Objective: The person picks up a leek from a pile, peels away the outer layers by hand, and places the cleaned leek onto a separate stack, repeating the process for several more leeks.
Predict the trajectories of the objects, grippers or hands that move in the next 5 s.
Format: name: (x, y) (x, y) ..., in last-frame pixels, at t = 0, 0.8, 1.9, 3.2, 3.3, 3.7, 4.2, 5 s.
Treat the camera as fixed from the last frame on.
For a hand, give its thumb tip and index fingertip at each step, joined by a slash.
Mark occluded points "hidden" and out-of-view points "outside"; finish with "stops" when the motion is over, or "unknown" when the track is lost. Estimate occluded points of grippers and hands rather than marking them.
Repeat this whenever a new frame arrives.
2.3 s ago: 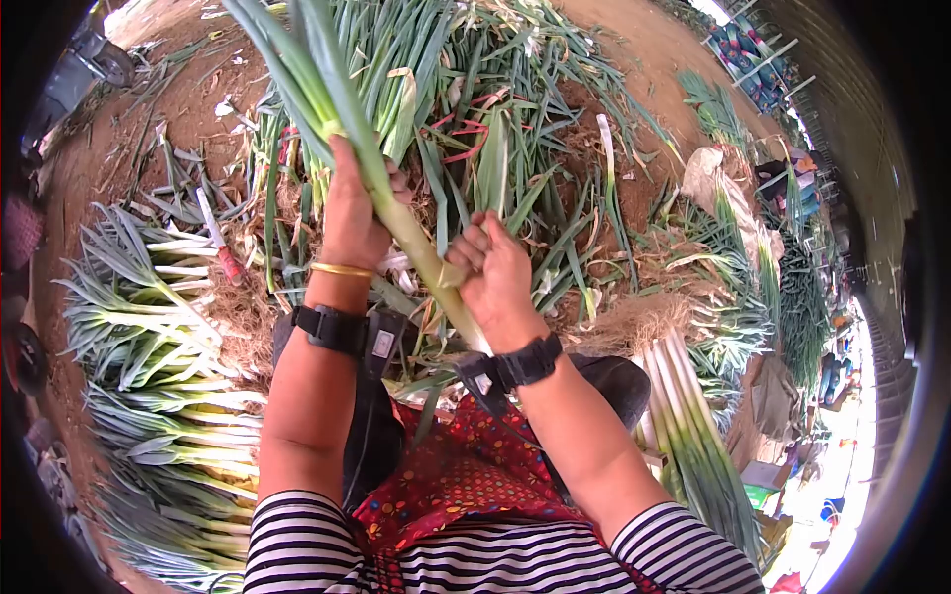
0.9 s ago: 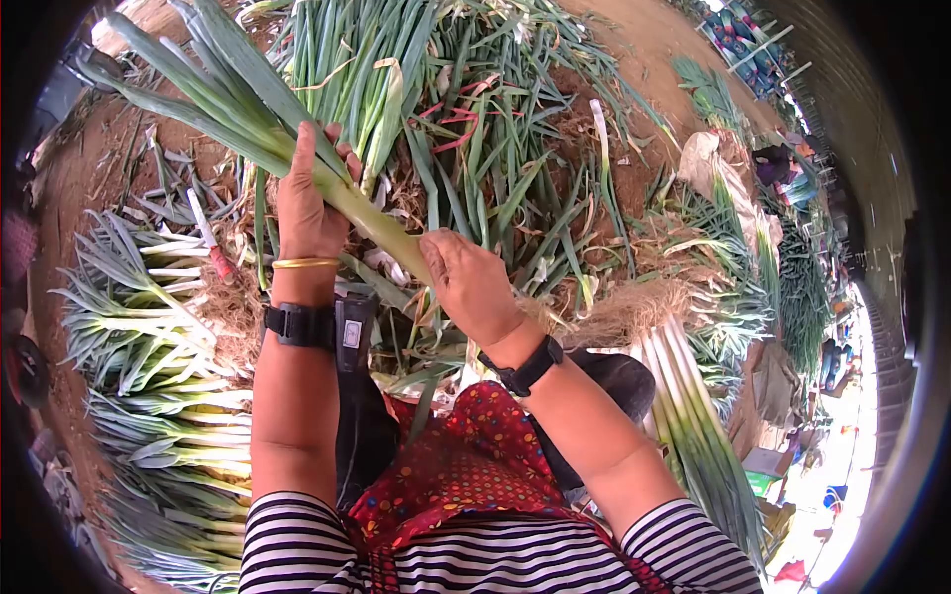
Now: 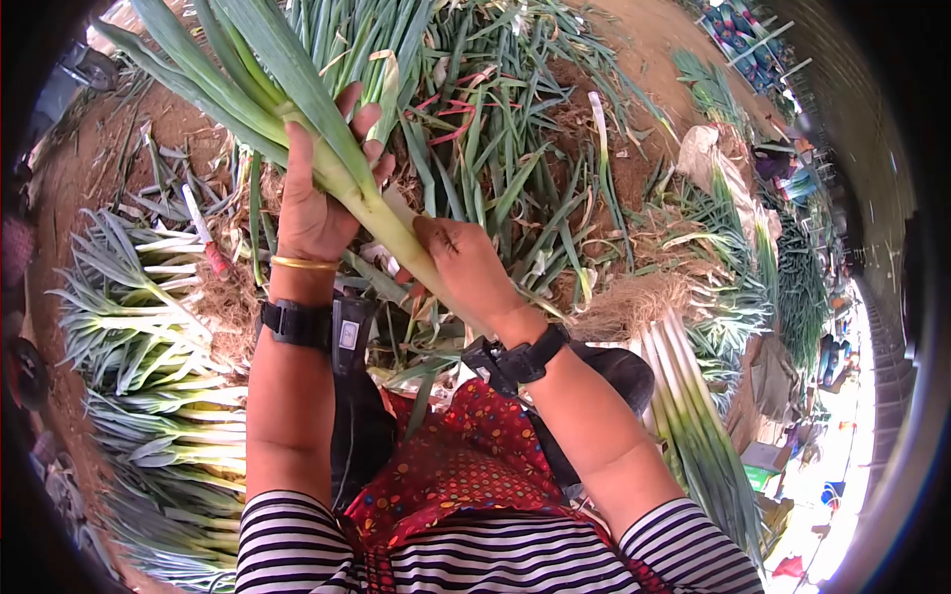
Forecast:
large leek with straight white stalk: (357, 196) (327, 205) (312, 202) (333, 216) (328, 213) (305, 208) (333, 216) (334, 210)
white outer leek sheath: (404, 212) (475, 381) (465, 313) (496, 292) (491, 290) hidden hidden hidden
left hand: (286, 124)/(354, 96) (284, 106)/(298, 122) (263, 116)/(256, 152) (271, 122)/(263, 156) (265, 121)/(259, 152) (236, 121)/(238, 142) (255, 118)/(252, 151) (282, 117)/(326, 91)
right hand: (422, 224)/(406, 242) (509, 440)/(504, 443) (482, 333)/(488, 297) (460, 337)/(459, 309) (469, 334)/(472, 320) (493, 315)/(485, 259) (458, 327)/(456, 314) (438, 399)/(427, 401)

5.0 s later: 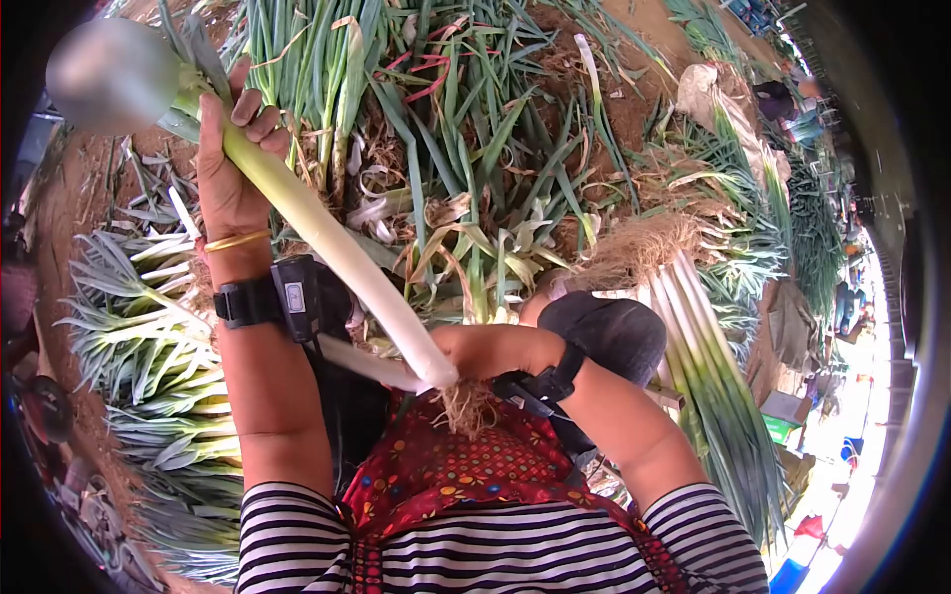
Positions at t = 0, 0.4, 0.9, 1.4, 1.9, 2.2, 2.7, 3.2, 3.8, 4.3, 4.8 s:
large leek with straight white stalk: (275, 181) (251, 194) (100, 424) hidden hidden hidden hidden hidden hidden hidden hidden
large leek with curved root end: (348, 95) (348, 95) (348, 95) (348, 95) (348, 95) (348, 95) (348, 95) (348, 99) (370, 26) (249, 151) (285, 227)
outer leek leaf with withered tip: (354, 65) (354, 65) (354, 65) (354, 65) (354, 65) (354, 65) (354, 65) (352, 62) outside (189, 97) (397, 76)
thin strip of leek skin: (371, 365) (462, 305) hidden hidden hidden hidden hidden hidden hidden hidden hidden
left hand: (205, 102)/(250, 65) (210, 119)/(219, 64) (55, 393)/(56, 387) (174, 270)/(163, 235) (253, 114)/(251, 114) (248, 106)/(255, 104) (244, 99)/(254, 97) (238, 102)/(252, 98) (280, 119)/(289, 121) (185, 163)/(237, 118) (209, 170)/(240, 173)
right hand: (417, 368)/(409, 371) (497, 318)/(495, 318) (519, 275)/(520, 264) (446, 242)/(465, 251) (354, 179)/(362, 180) (340, 175)/(356, 168) (331, 142)/(337, 141) (314, 168)/(321, 173) (309, 104)/(313, 114) (318, 266)/(340, 197) (504, 239)/(476, 258)

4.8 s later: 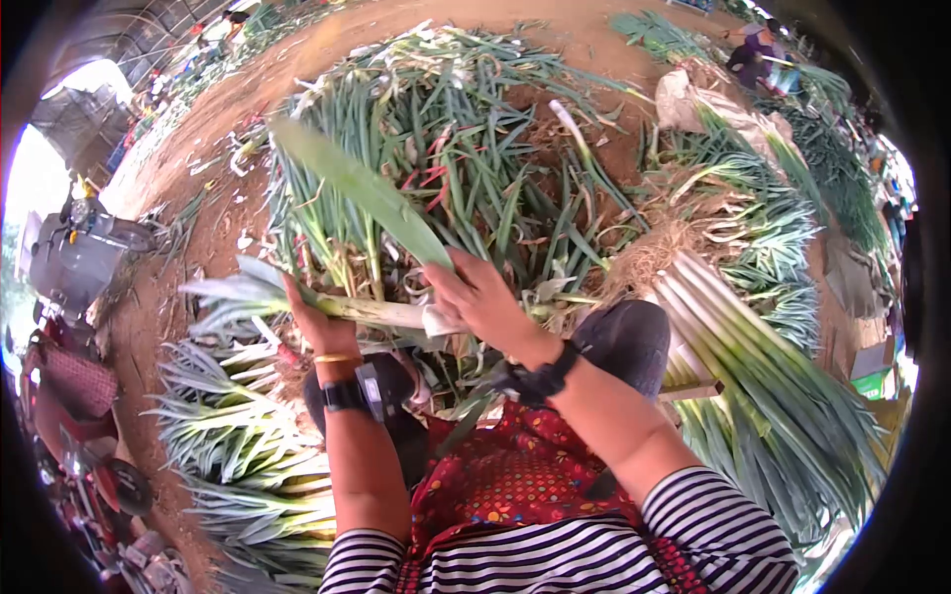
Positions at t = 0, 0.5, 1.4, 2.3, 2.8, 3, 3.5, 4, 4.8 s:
large leek with curved root end: (339, 307) (309, 316) (286, 304) (297, 305) (342, 303) (352, 303) (353, 305) (290, 320) (251, 310)
outer leek leaf with withered tip: (379, 200) (475, 290) (430, 323) hidden hidden hidden hidden hidden hidden
green leek leaf with white sheath: hidden hidden hidden (221, 253) (275, 259) (287, 244) (437, 238) (514, 266) (556, 295)
left hand: (284, 273)/(304, 275) (240, 264)/(268, 268) (205, 278)/(232, 271) (212, 302)/(250, 252) (263, 288)/(304, 263) (263, 295)/(294, 244) (325, 273)/(323, 253) (240, 273)/(253, 261) (157, 293)/(196, 271)
right hand: (435, 269)/(431, 287) (547, 371)/(532, 383) (449, 325)/(444, 304) (411, 331)/(408, 259) (363, 292)/(371, 289) (383, 271)/(382, 276) (466, 240)/(451, 250) (509, 274)/(503, 295) (580, 319)/(577, 303)

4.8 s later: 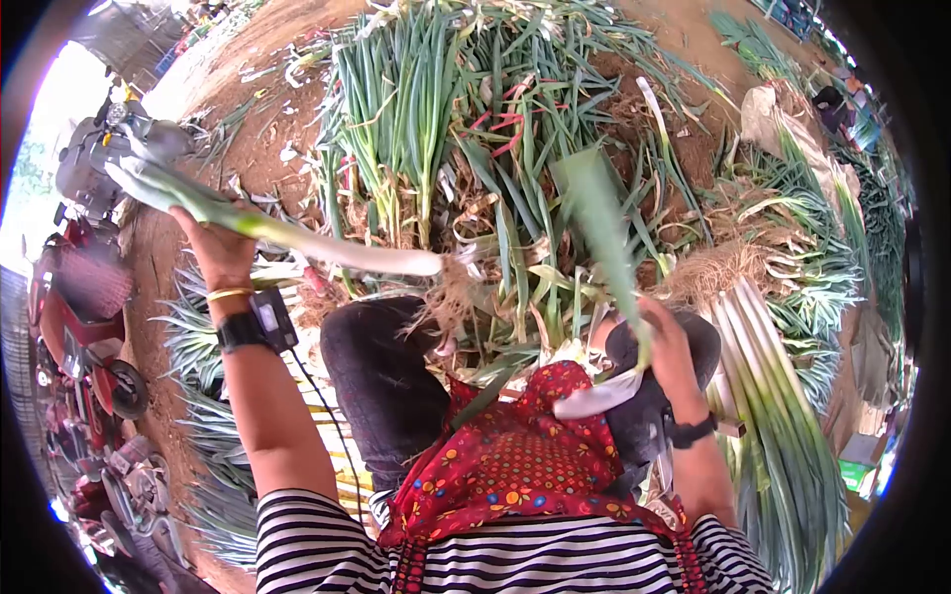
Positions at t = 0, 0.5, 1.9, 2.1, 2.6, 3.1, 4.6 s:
large leek with curved root end: (282, 233) (386, 217) (285, 267) (288, 270) (327, 252) (336, 286) (343, 281)
thin strip of leek skin: hidden hidden hidden hidden (465, 263) (574, 256) hidden
left hand: (173, 208)/(224, 185) (340, 191)/(359, 178) (213, 232)/(227, 187) (221, 234)/(232, 173) (270, 203)/(306, 156) (254, 238)/(284, 231) (253, 286)/(312, 234)
right hand: (642, 323)/(642, 304) (397, 229)/(417, 191) (447, 309)/(440, 295) (449, 312)/(450, 304) (489, 274)/(486, 295) (591, 258)/(591, 247) (492, 311)/(480, 325)

